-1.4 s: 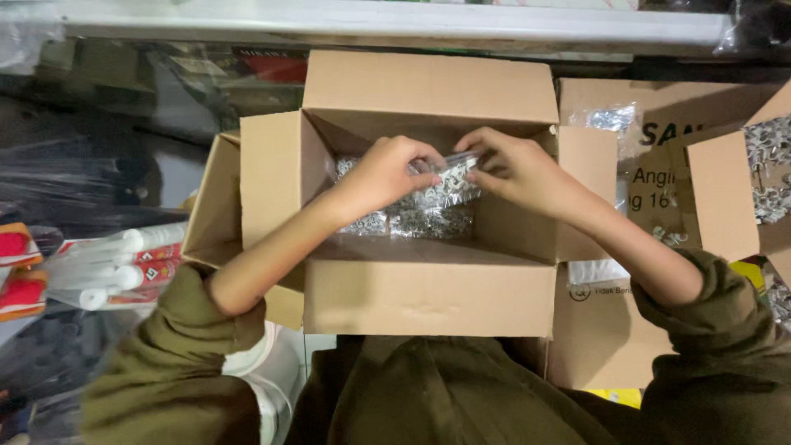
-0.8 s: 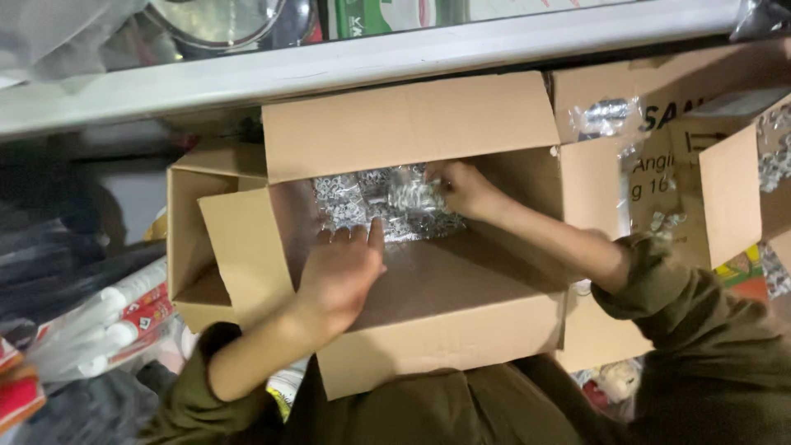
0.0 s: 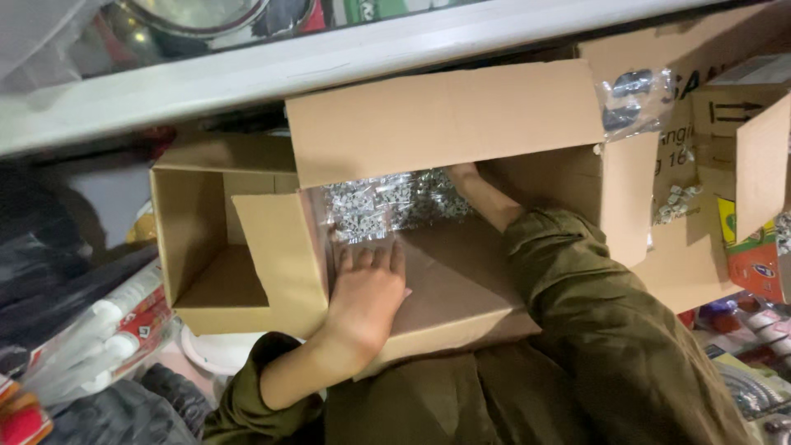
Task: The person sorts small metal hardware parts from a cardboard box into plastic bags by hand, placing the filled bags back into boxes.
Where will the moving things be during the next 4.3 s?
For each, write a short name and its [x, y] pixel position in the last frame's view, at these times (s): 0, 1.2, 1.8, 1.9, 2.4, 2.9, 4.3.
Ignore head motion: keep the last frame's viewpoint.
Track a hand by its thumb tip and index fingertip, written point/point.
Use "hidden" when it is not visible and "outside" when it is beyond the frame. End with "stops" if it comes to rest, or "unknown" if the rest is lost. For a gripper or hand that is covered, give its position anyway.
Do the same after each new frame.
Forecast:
clear bag filled with clips: [439, 192] [444, 174] [464, 189] stops
stack of empty plastic bags: [650, 185] [650, 185] [650, 185] [650, 185] [650, 185] [642, 203] [631, 307]
left hand: [403, 293]/[394, 242] [426, 287]/[416, 235] [449, 420]/[448, 402] [481, 444]/[480, 429] [613, 351]/[630, 340] [641, 288]/[644, 269] [646, 343]/[634, 315]
right hand: [452, 158]/[436, 136] [455, 182]/[449, 154] [725, 290]/[730, 287] [709, 298]/[712, 294] [710, 309]/[713, 298] [645, 282]/[661, 262] [688, 278]/[705, 249]

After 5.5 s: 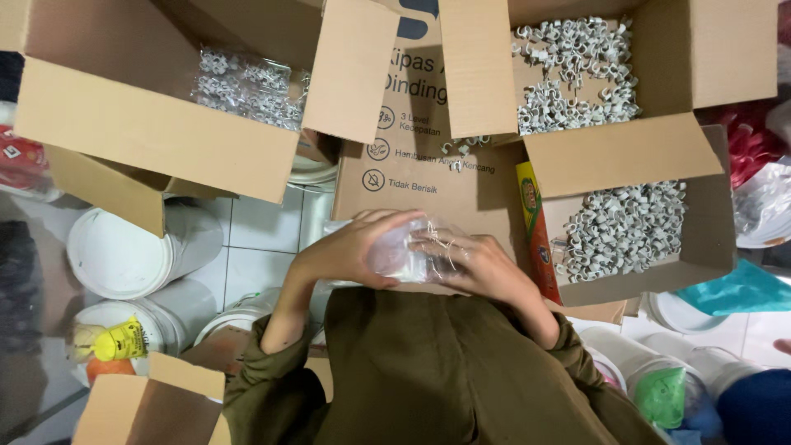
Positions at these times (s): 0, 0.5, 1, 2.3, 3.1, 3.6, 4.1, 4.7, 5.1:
stack of empty plastic bags: [393, 251] [400, 262] [407, 247] [395, 163] [408, 66] stops
single clear plastic bag: hidden hidden [459, 246] [439, 222] [441, 217] [433, 231] [425, 219] [435, 222] [425, 220]
left hand: [395, 289]/[418, 213] [397, 294]/[425, 217] [408, 281]/[420, 211] [412, 178]/[368, 136] [416, 143]/[389, 94] [441, 254]/[449, 210] [431, 230]/[427, 203] [430, 232]/[416, 228] [410, 223]/[399, 194]
right hand: [435, 282]/[419, 249] [431, 281]/[415, 256] [451, 259]/[445, 247] [474, 239]/[474, 235] [459, 241]/[457, 235] [452, 247]/[453, 241] [460, 236]/[465, 227] [468, 221]/[468, 209] [476, 221]/[483, 213]

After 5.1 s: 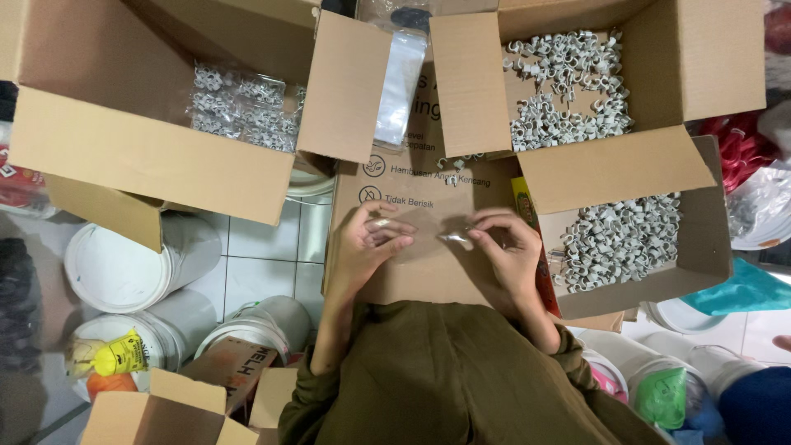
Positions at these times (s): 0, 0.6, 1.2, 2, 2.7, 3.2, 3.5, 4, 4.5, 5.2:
single clear plastic bag: [423, 234] [427, 240] [437, 253] [422, 254] [414, 251] stops
few white cable clips: [452, 174] [452, 174] [452, 174] [452, 174] [449, 176] [460, 214] [473, 238] [437, 244] hidden hidden
left hand: [408, 238]/[396, 209] [408, 236]/[398, 210] [438, 271]/[444, 207] [438, 265]/[420, 228] [434, 257]/[408, 228] [438, 257]/[411, 225] stops
right hand: [475, 234]/[481, 225] [458, 252]/[456, 228] [442, 260]/[428, 230] [461, 274]/[453, 261] [439, 190]/[439, 165] [457, 220]/[458, 202] [475, 251]/[476, 229] [444, 256]/[445, 238] [450, 191]/[454, 172] [461, 209]/[464, 199]

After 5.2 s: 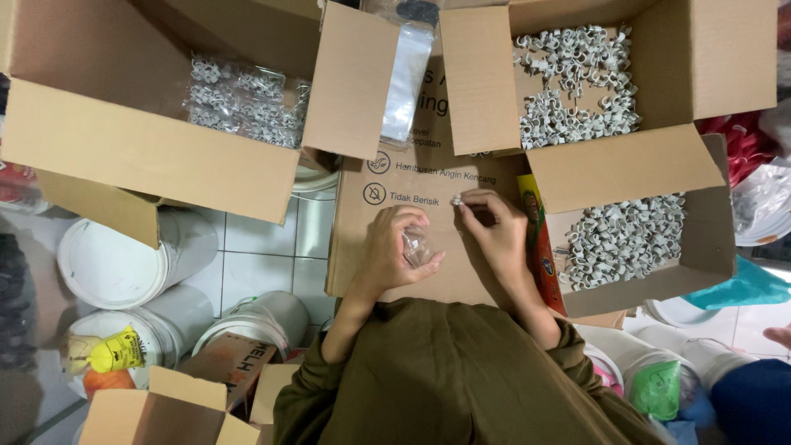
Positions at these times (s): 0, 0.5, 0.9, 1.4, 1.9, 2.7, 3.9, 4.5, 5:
white cable clip: [456, 200] [451, 200] [444, 203] [446, 206] [451, 241] hidden hidden hidden hidden
pair of white cable clips: hidden hidden [480, 155] [480, 155] [480, 155] hidden [493, 210] [427, 232] hidden
right hand: [464, 208]/[467, 197] [467, 207]/[464, 190] [446, 211]/[446, 194] [450, 213]/[451, 195] [462, 247]/[463, 236] [462, 183]/[470, 155] [508, 222]/[500, 217] [437, 252]/[431, 233] [465, 189]/[466, 170]

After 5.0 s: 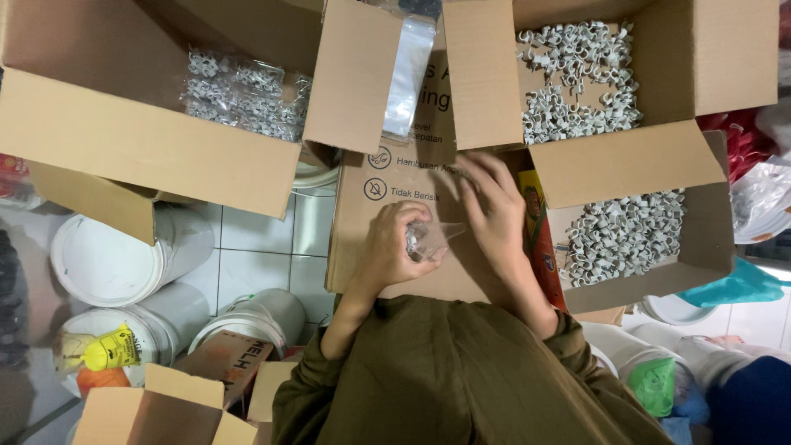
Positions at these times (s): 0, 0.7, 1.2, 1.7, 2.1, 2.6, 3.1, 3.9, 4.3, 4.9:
single clear plastic bag: [426, 239] [425, 238] [427, 238] [424, 242] [391, 251] [402, 245] [405, 243] [428, 230] [426, 232] [418, 235]
white cable clip: hidden [446, 196] [468, 229] [429, 224] [403, 221] [448, 218] hidden hidden hidden hidden
handful of white cable clips: hidden hidden hidden hidden hidden hidden hidden [527, 130] [530, 128] [584, 152]
left hand: [443, 252]/[422, 214] [443, 249]/[422, 213] [444, 253]/[423, 213] [444, 258]/[420, 214] [416, 253]/[384, 225] [423, 254]/[391, 223] [426, 259]/[397, 218] [450, 242]/[433, 207] [447, 241]/[431, 207] [442, 239]/[417, 208]
right hand: [465, 185]/[466, 166] [451, 206]/[451, 193] [473, 246]/[476, 231] [453, 255]/[454, 241] [436, 216]/[432, 193] [446, 226]/[448, 209] [468, 255]/[462, 234] [533, 156]/[515, 109] [533, 147]/[519, 123] [577, 126]/[587, 122]

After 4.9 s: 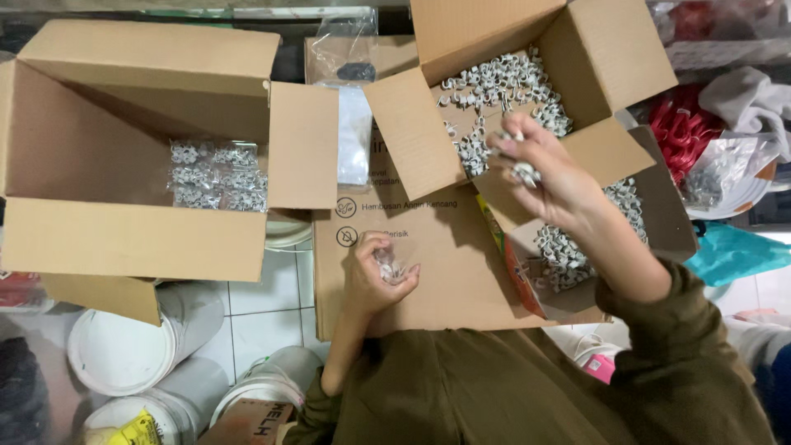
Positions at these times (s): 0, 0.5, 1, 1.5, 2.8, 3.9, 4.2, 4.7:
single clear plastic bag: [391, 266] [383, 269] [387, 271] [385, 268] [386, 265] [412, 269] [415, 270] [405, 283]
handful of white cable clips: [520, 163] [453, 243] [429, 220] [424, 207] stops
white cable clip: hidden hidden hidden [439, 231] [439, 238] [424, 271] [443, 260] hidden
left hand: [416, 265]/[384, 241] [410, 268]/[371, 244] [415, 267]/[376, 248] [412, 265]/[375, 246] [414, 263]/[378, 242] [438, 286]/[404, 248] [436, 283]/[405, 248] [432, 300]/[407, 265]
right hand: [504, 142]/[513, 136] [439, 234]/[448, 230] [427, 238]/[431, 202] [443, 237]/[443, 211] [448, 243]/[443, 231] [427, 278]/[427, 260] [438, 270]/[439, 253] [434, 290]/[427, 273]

